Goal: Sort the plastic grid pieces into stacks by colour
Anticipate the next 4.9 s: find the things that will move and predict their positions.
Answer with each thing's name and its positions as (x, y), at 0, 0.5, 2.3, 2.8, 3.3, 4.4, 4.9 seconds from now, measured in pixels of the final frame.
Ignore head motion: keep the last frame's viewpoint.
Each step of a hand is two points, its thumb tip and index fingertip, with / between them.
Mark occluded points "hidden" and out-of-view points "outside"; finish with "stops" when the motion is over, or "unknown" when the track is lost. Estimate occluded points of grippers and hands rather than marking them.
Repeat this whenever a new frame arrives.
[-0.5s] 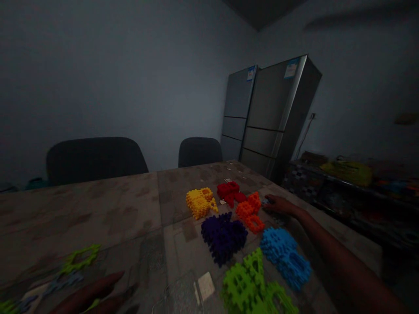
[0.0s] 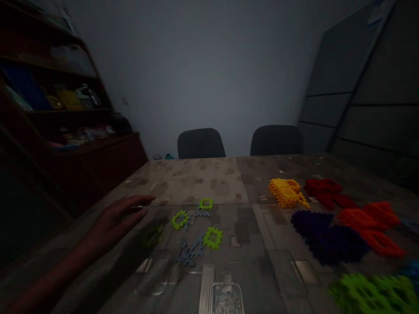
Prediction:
grey triangular grid piece: (186, 255) hidden hidden hidden outside (222, 310) (217, 286)
grey triangular grid piece: (198, 246) (198, 246) (198, 246) (222, 264) (235, 267) (225, 282) (220, 275)

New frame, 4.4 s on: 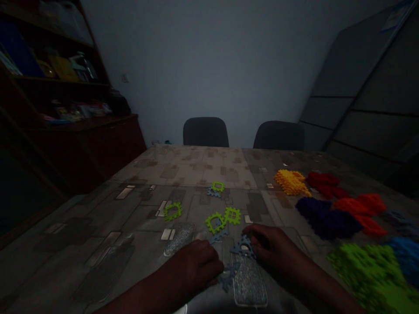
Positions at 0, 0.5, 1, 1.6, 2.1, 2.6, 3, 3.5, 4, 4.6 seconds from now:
grey triangular grid piece: (227, 277) (221, 257) (219, 263) (223, 264) (220, 273) (218, 275) (218, 272) (219, 276) (220, 275) (216, 274)
grey triangular grid piece: (244, 248) (242, 241) (220, 256) (222, 262) (219, 272) (217, 273) (217, 270) (220, 273) (220, 273) (216, 272)
grey triangular grid piece: (219, 235) (219, 235) (219, 235) (219, 236) (219, 231) (220, 233) (229, 239) (228, 241) (231, 237) (237, 237)
left hand: (220, 278)/(222, 272) (207, 251)/(217, 243) (205, 250)/(216, 235) (213, 275)/(224, 255) (211, 284)/(225, 264) (217, 289)/(226, 262) (217, 279)/(224, 265) (218, 288)/(226, 267) (215, 279)/(224, 263) (206, 254)/(215, 252)
right hand: (253, 245)/(243, 243) (251, 243)/(243, 230) (234, 254)/(224, 242) (238, 242)/(223, 237) (230, 236)/(220, 223) (229, 232)/(226, 233) (245, 230)/(238, 231) (235, 246)/(230, 233) (238, 249)/(231, 233) (239, 249)/(238, 235)

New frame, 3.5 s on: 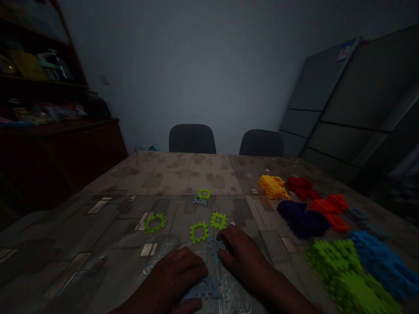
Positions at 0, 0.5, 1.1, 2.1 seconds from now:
grey triangular grid piece: (213, 250) (216, 246) (223, 245) (222, 244)
left hand: (203, 302)/(211, 278) (199, 292)/(209, 274) (190, 266)/(200, 263) (190, 265)/(201, 265)

